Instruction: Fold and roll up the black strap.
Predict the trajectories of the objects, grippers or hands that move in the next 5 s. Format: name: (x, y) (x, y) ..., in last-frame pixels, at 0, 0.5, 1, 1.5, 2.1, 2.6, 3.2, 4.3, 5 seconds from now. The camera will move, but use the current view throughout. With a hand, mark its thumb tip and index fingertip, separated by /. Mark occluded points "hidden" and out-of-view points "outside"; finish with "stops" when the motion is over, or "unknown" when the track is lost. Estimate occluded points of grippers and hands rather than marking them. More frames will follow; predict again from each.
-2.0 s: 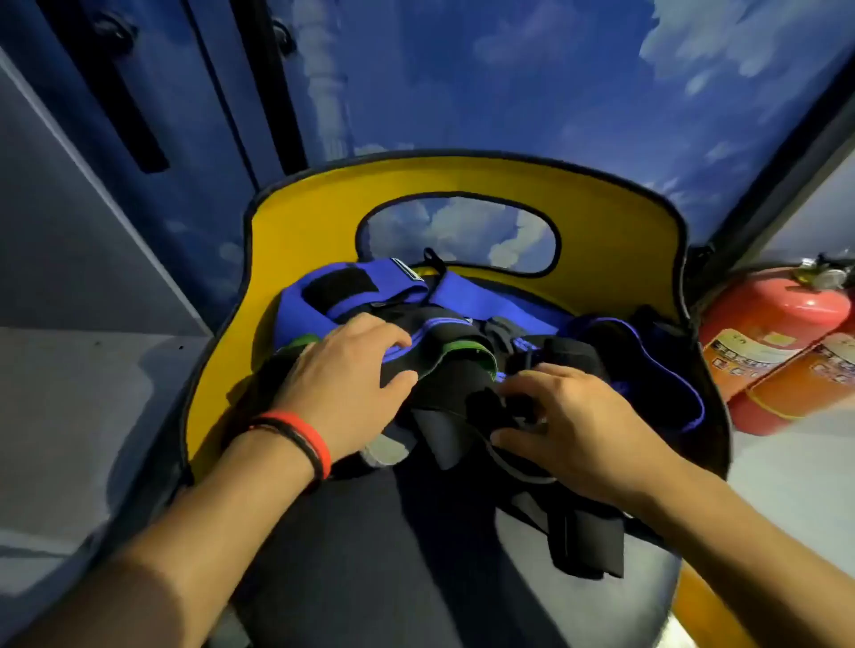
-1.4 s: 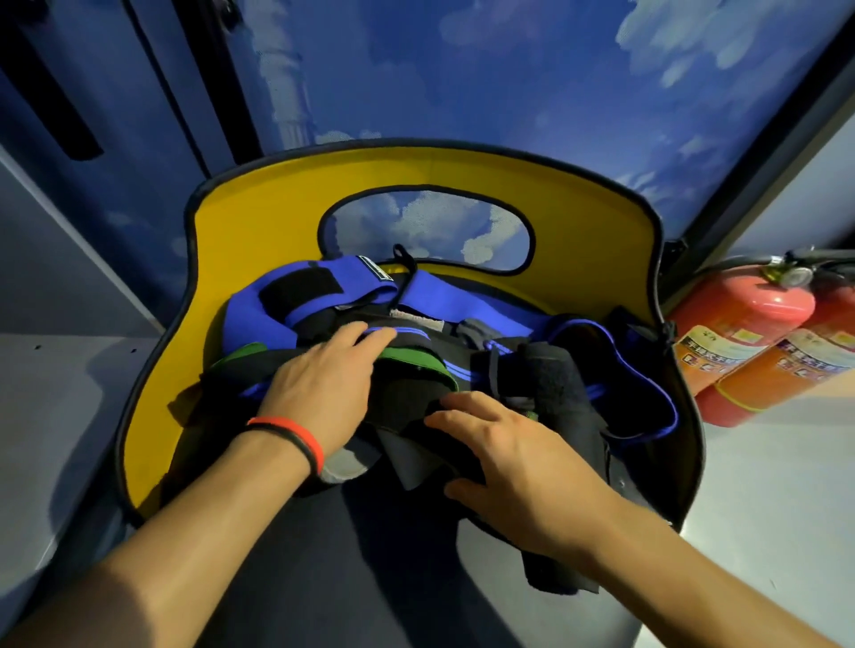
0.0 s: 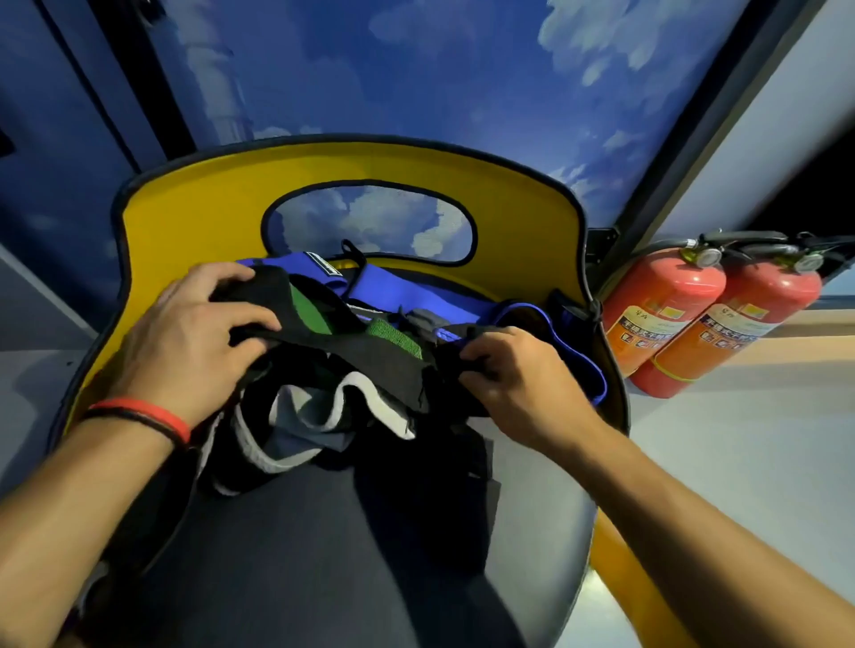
black wrist strap with yellow XUEYING logo: (461, 414) (466, 407) (473, 416) (456, 401) (466, 347) (462, 349) (446, 346) (431, 359) (479, 316)
black strap with blue stripes: (441, 331) (441, 331) (441, 331) (556, 332) (452, 383) (395, 377) (364, 382) (369, 425) (283, 345)
black strap with BLIZZSTAR label: (374, 358) (358, 362) (392, 405) (342, 442) (336, 472) (328, 511) stops
green and black strap: (307, 314) (277, 303) (328, 335) (300, 346) (253, 296) stops
grey and black strap: (314, 421) (262, 399) (288, 421) (297, 452) stops
blue neoprene support band: (474, 314) (474, 314) (474, 314) (471, 301) (441, 303) stops
left hand: (261, 346)/(276, 332) (147, 320)/(157, 314) (303, 342)/(276, 317) (283, 378)/(239, 289) (373, 403)/(354, 356) (335, 367)/(323, 348) (325, 363)/(337, 314) (340, 392)/(360, 387) (172, 313)/(204, 308)
right hand: (464, 373)/(462, 352) (493, 411)/(497, 347) (473, 412)/(474, 358) (463, 362)/(456, 323) (388, 414)/(381, 388) (449, 391)/(465, 373) (404, 414)/(387, 372) (439, 390)/(398, 348) (480, 318)/(511, 323)

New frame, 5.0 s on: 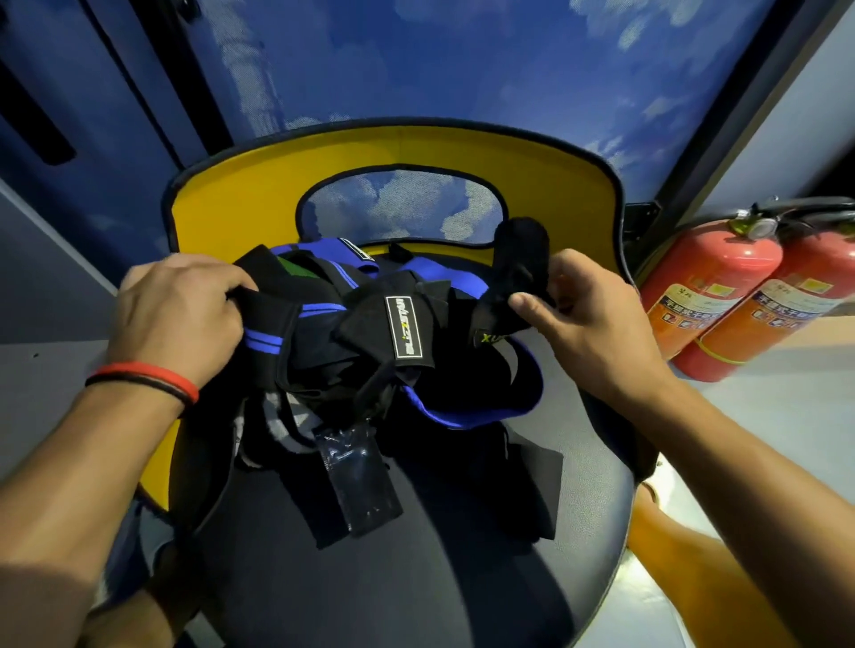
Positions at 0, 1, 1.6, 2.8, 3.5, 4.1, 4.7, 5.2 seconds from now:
black wrist strap with yellow XUEYING logo: (510, 294) (546, 321) (470, 329) (460, 332) (556, 392) (537, 469) (547, 480) (568, 475)
black strap with blue stripes: (321, 327) (285, 331) (327, 357) stops
blue neoprene support band: (474, 341) (474, 341) (474, 341) (474, 341) (474, 341) (474, 341) (474, 341) (516, 358)
left hand: (219, 299)/(248, 294) (400, 386)/(386, 352) (469, 352)/(470, 309) (398, 296)/(404, 263) (509, 353)/(529, 338) (460, 480)/(485, 455) (413, 534)/(429, 466) (475, 494)/(517, 434)
right hand: (512, 297)/(544, 300) (548, 299)/(562, 306) (497, 314)/(499, 316) (500, 327)/(510, 343) (581, 421)/(584, 391) (562, 498)/(540, 453) (564, 597)/(536, 520) (594, 558)/(575, 496)

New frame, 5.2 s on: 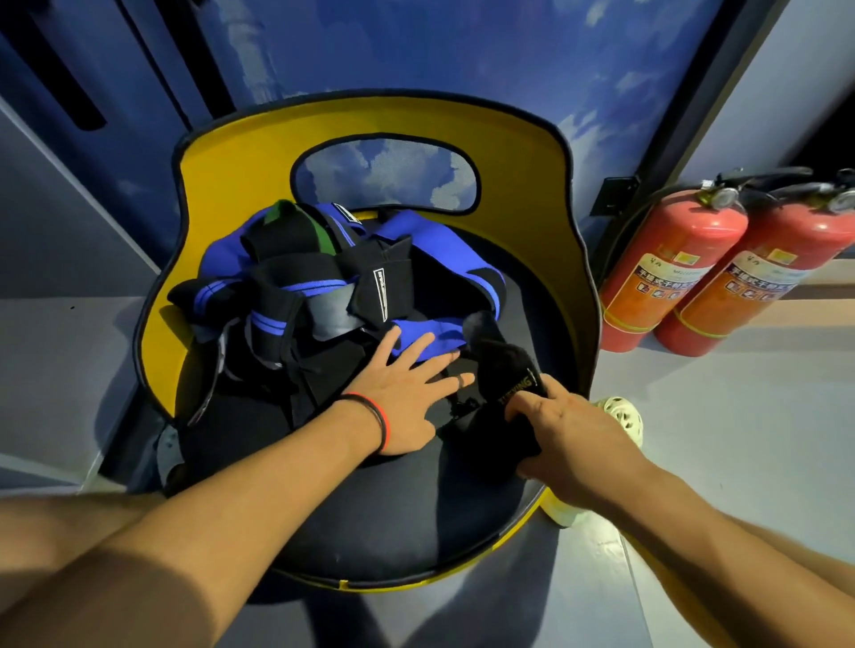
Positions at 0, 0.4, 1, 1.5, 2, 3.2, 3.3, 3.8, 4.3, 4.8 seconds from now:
black wrist strap with yellow XUEYING logo: (497, 390) (515, 403) (513, 380) (511, 358) (487, 356) (496, 326) (498, 318) (490, 312) (485, 389) (479, 397)
black strap with blue stripes: (310, 291) (294, 275) (282, 250) (318, 286) (296, 281) (268, 303) stops
blue neoprene support band: (444, 281) (437, 282) (424, 281) (422, 240) (418, 254) (415, 236) stops
left hand: (428, 415)/(468, 368) (417, 408)/(395, 357) (353, 393)/(344, 350) (473, 342)/(490, 319) (412, 343)/(412, 332) (483, 297)/(486, 260) (477, 297)/(491, 257) (457, 282)/(470, 238) (469, 305)/(489, 260) (486, 316)/(489, 311)
right hand: (517, 463)/(508, 414) (532, 468)/(533, 420) (508, 428)/(523, 387) (504, 412)/(511, 370) (494, 402)/(492, 357) (521, 360)/(507, 322) (513, 347)/(529, 313) (494, 368)/(497, 342) (489, 390)/(509, 359) (492, 385)/(499, 330)

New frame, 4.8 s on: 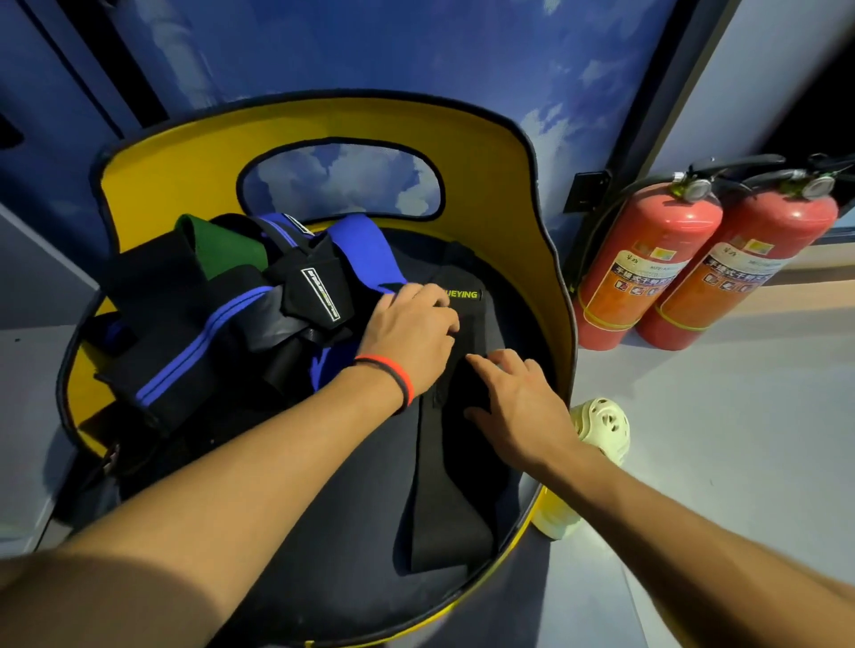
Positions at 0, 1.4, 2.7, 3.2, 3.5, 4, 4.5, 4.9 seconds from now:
black wrist strap with yellow XUEYING logo: (452, 421) (452, 448) (410, 445) stops
black strap with blue stripes: (207, 337) (207, 337) (271, 302) (270, 289) (312, 280) (254, 276) (275, 287) (278, 292)
left hand: (453, 333)/(457, 326) (429, 525)/(414, 501) (266, 383)/(289, 327) (266, 368)/(288, 314) (262, 369)/(276, 324) (261, 333)/(257, 307) (259, 318)/(259, 307) (268, 312)/(255, 310)
right hand: (465, 407)/(470, 346) (442, 504)/(462, 494) (344, 319)/(362, 315) (323, 285)/(317, 282) (380, 253)/(390, 278) (303, 321)/(293, 296) (316, 355)/(320, 346) (305, 289)/(306, 281)

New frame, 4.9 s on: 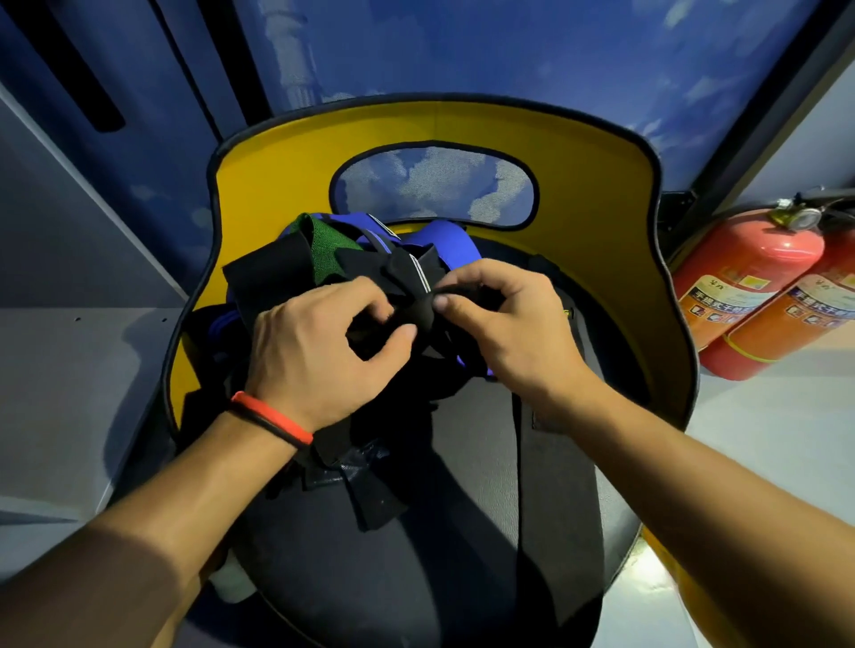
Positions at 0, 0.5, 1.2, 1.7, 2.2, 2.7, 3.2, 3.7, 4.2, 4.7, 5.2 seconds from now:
black strap with blue stripes: (407, 301) (365, 285) (347, 349) (350, 348) (378, 321) (369, 297) (404, 277) (362, 301) (334, 318) (366, 343) (346, 320)
black strap with BLIZZSTAR label: (363, 474) (363, 474) (386, 461) (360, 464) (401, 418) (457, 348) (361, 323) (412, 317) (488, 321) (440, 413) (412, 441)
left hand: (408, 323)/(388, 319) (358, 290)/(368, 288) (333, 346)/(327, 349) (278, 409)/(340, 343) (275, 396)/(341, 321) (305, 393)/(346, 320) (360, 297)/(375, 299) (396, 440)/(395, 366) (290, 367)/(295, 312) (350, 396)/(363, 338) (309, 276)/(316, 314)
right hand: (439, 301)/(441, 293) (451, 311)/(456, 312) (406, 428)/(438, 431) (372, 488)/(395, 478) (421, 406)/(448, 424) (520, 340)/(522, 332) (466, 288)/(446, 321) (436, 347)/(463, 375) (513, 313)/(522, 336) (456, 419)/(481, 437) (421, 404)/(456, 333)

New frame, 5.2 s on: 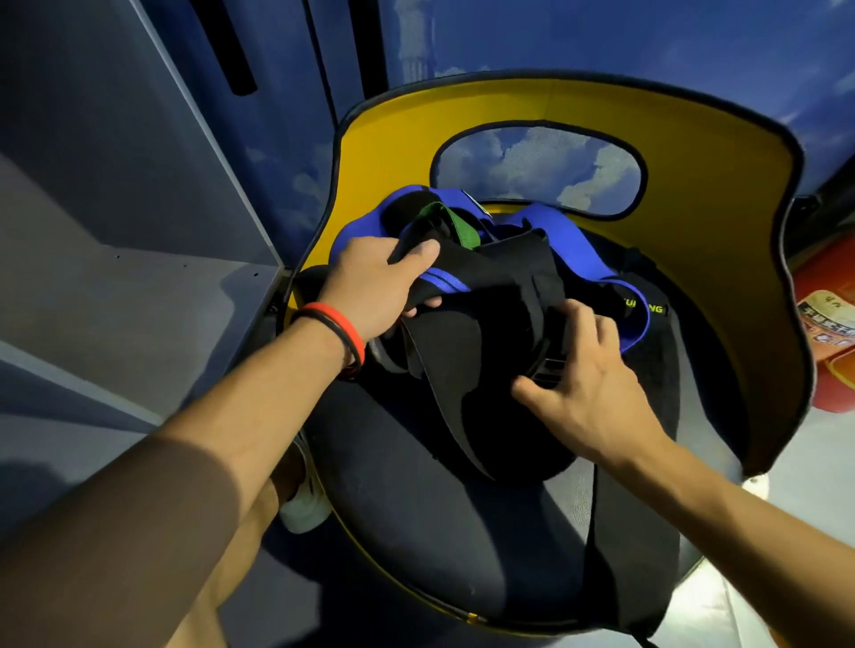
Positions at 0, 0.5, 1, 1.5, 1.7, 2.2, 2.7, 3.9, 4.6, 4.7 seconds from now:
black strap with blue stripes: (461, 283) (514, 330) (519, 332) (569, 317) (554, 327) (528, 319) (532, 287) (516, 366) stops
black strap with BLIZZSTAR label: (501, 408) (513, 452) (539, 470) stops
green and black strap: (448, 227) (448, 227) (448, 227) (448, 227) (448, 227) (448, 227) (448, 227) (453, 226) (537, 258) (532, 265)
grey and black strap: (387, 350) (387, 350) (387, 350) (387, 350) (387, 350) (387, 350) (387, 350) (413, 274) (409, 289) (416, 285)
black strap with blue stripes: (339, 282) (339, 282) (339, 282) (339, 282) (339, 282) (339, 282) (370, 283) (493, 241) (646, 246) (631, 253)
left hand: (430, 238)/(427, 276) (460, 421)/(487, 366) (452, 315)/(431, 293) (485, 406)/(487, 424) (454, 422)/(462, 434) (393, 323)/(420, 335) (361, 274)/(332, 275) (400, 264)/(398, 192) (415, 272)/(398, 213) (426, 263)/(408, 208)
right hand: (515, 374)/(555, 311) (514, 382)/(529, 377) (498, 365)/(512, 364) (568, 355)/(532, 356) (616, 364)/(576, 348) (521, 330)/(548, 345) (457, 322)/(470, 328) (506, 275)/(527, 301) (636, 272)/(616, 268) (625, 285)/(607, 285)

